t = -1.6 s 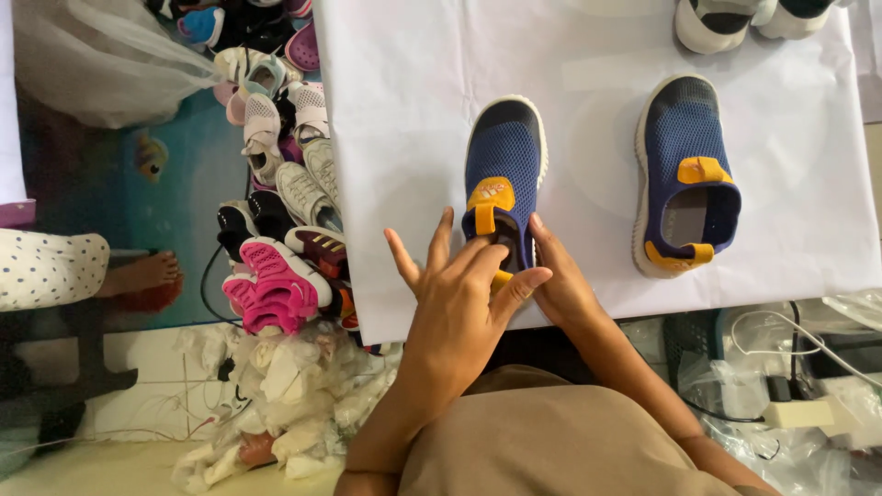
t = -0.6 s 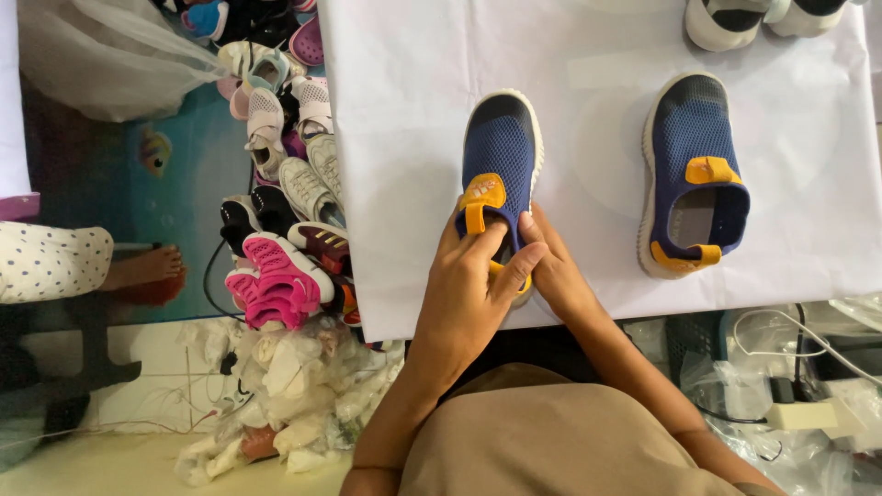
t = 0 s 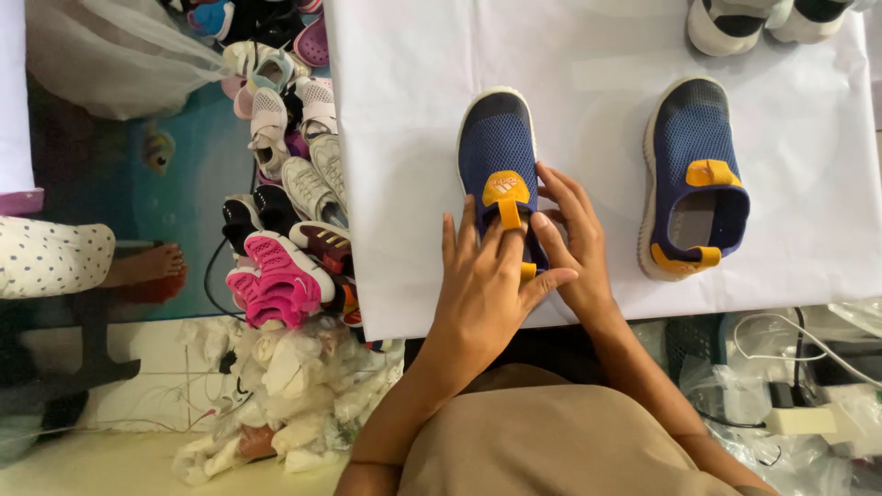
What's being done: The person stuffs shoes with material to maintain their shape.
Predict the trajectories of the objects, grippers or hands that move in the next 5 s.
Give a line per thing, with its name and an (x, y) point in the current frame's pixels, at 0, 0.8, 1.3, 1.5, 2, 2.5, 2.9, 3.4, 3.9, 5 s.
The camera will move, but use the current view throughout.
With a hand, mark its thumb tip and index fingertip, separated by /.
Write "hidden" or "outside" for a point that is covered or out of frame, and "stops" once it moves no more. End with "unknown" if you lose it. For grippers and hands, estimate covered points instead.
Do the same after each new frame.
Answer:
left hand: (572, 277)/(523, 219) (574, 265)/(523, 213) (581, 261)/(518, 216) (585, 262)/(510, 215) (583, 237)/(514, 193) (559, 249)/(497, 210) (549, 275)/(499, 226) (480, 229)/(446, 191) (496, 239)/(480, 187) (484, 227)/(498, 131)
right hand: (534, 219)/(537, 170) (531, 223)/(536, 178) (548, 215)/(549, 172) (548, 215)/(548, 174) (539, 222)/(530, 183) (512, 227)/(529, 177) (519, 225)/(530, 182) (517, 231)/(507, 140) (541, 218)/(518, 159) (582, 176)/(592, 141)

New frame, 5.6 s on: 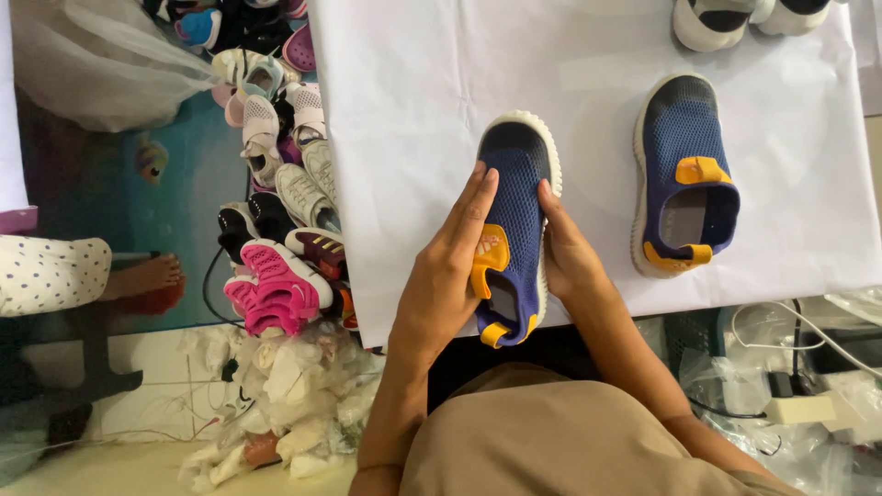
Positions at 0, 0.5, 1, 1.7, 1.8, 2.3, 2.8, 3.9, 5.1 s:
blue slip-on shoe with yellow tabs: (513, 227) (519, 236) (517, 231) (507, 220) (513, 219) (508, 216) (510, 216) (507, 193) (505, 209)
left hand: (476, 253)/(500, 163) (487, 276)/(506, 178) (485, 254)/(511, 178) (496, 262)/(491, 175) (511, 261)/(489, 178) (510, 250)/(483, 188) (499, 251)/(484, 185) (487, 220)/(482, 163) (493, 236)/(478, 185)
right hand: (553, 180)/(512, 193) (547, 182)/(510, 200) (566, 183)/(508, 200) (546, 216)/(538, 171) (543, 220)/(540, 179) (541, 260)/(524, 161) (520, 223)/(499, 170) (528, 221)/(510, 155) (518, 237)/(510, 163)

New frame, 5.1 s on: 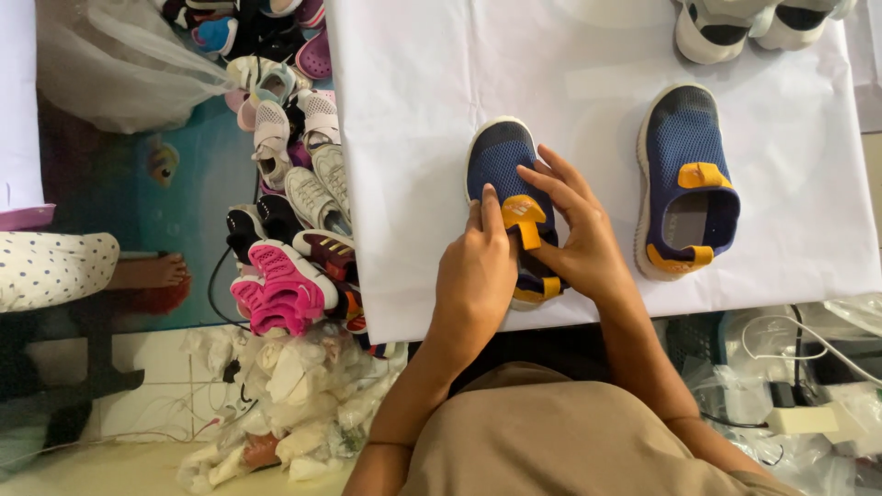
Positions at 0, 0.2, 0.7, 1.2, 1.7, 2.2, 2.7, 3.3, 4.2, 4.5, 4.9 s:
left hand: (501, 237)/(486, 188) (506, 238)/(486, 188) (508, 238)/(486, 188) (508, 240)/(487, 186) (497, 235)/(490, 172) (492, 224)/(491, 166) (492, 227)/(492, 168) (487, 221)/(499, 169) (489, 227)/(486, 169) (483, 231)/(492, 171) (508, 235)/(480, 173)
right hand: (525, 238)/(519, 167) (531, 242)/(517, 168) (530, 238)/(516, 168) (529, 224)/(533, 151) (532, 230)/(533, 158) (535, 227)/(567, 145) (537, 230)/(557, 152) (531, 223)/(518, 164) (543, 236)/(512, 160) (548, 238)/(512, 164) (548, 234)/(520, 164)

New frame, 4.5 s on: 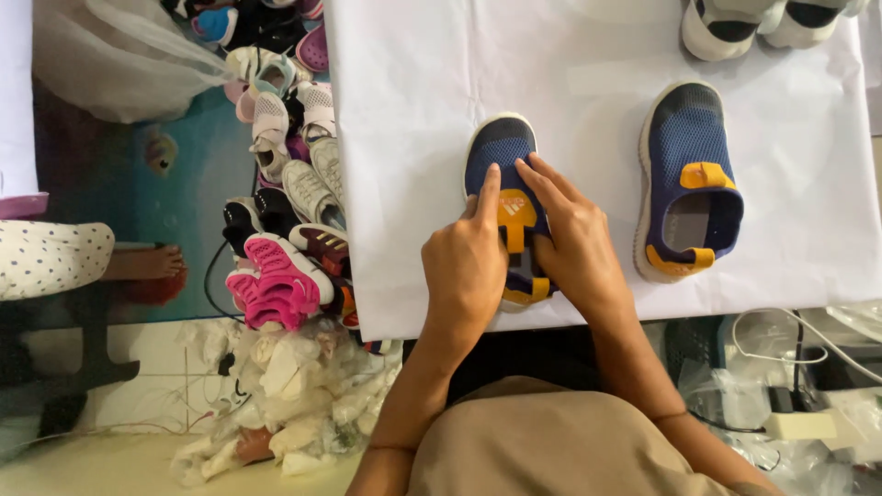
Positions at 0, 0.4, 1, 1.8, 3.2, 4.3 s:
blue slip-on shoe with yellow tabs: (507, 209) (509, 208) (520, 198) (520, 199) (520, 200) (526, 224)
left hand: (483, 231)/(493, 169) (509, 236)/(481, 171) (527, 223)/(501, 172) (500, 231)/(514, 173) (498, 211)/(514, 148) (519, 287)/(504, 259)
right hand: (550, 239)/(515, 163) (550, 235)/(523, 162) (547, 227)/(542, 155) (545, 235)/(535, 151) (537, 234)/(537, 161) (558, 178)/(507, 183)

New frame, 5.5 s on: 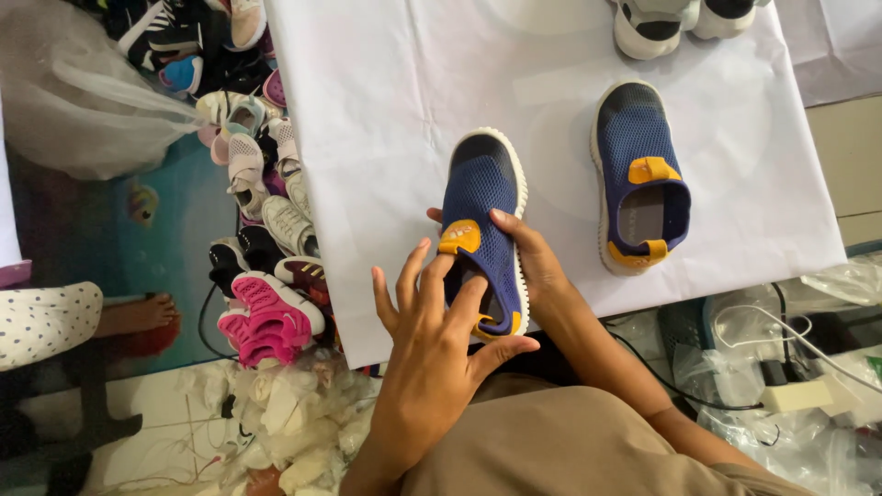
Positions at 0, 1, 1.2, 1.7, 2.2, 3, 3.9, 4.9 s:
blue slip-on shoe with yellow tabs: (484, 231) (507, 221) (510, 222) (509, 220) (502, 226) (505, 223) (445, 196) (457, 196)
left hand: (538, 341)/(488, 290) (546, 337)/(502, 267) (543, 335)/(503, 286) (532, 315)/(491, 259) (535, 334)/(493, 281) (528, 355)/(490, 257) (512, 297)/(451, 229) (511, 276)/(466, 250)
right hand: (498, 215)/(444, 210) (534, 215)/(480, 177) (533, 220)/(489, 178) (532, 208)/(496, 180) (507, 225)/(482, 185) (514, 237)/(479, 181) (496, 192)/(480, 164) (491, 220)/(481, 191)

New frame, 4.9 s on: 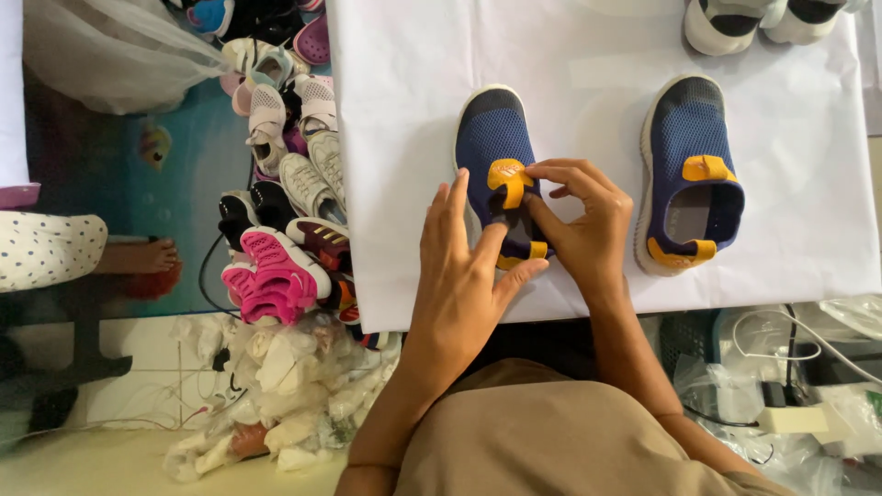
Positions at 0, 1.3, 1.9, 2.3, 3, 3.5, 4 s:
left hand: (548, 264)/(502, 233) (550, 263)/(506, 214) (560, 255)/(503, 201) (563, 257)/(512, 240) (577, 252)/(507, 231) (568, 258)/(516, 220) (567, 259)/(522, 208)
right hand: (531, 205)/(527, 173) (513, 186)/(508, 168) (534, 176)/(517, 172) (537, 203)/(520, 173) (533, 196)/(520, 168) stops

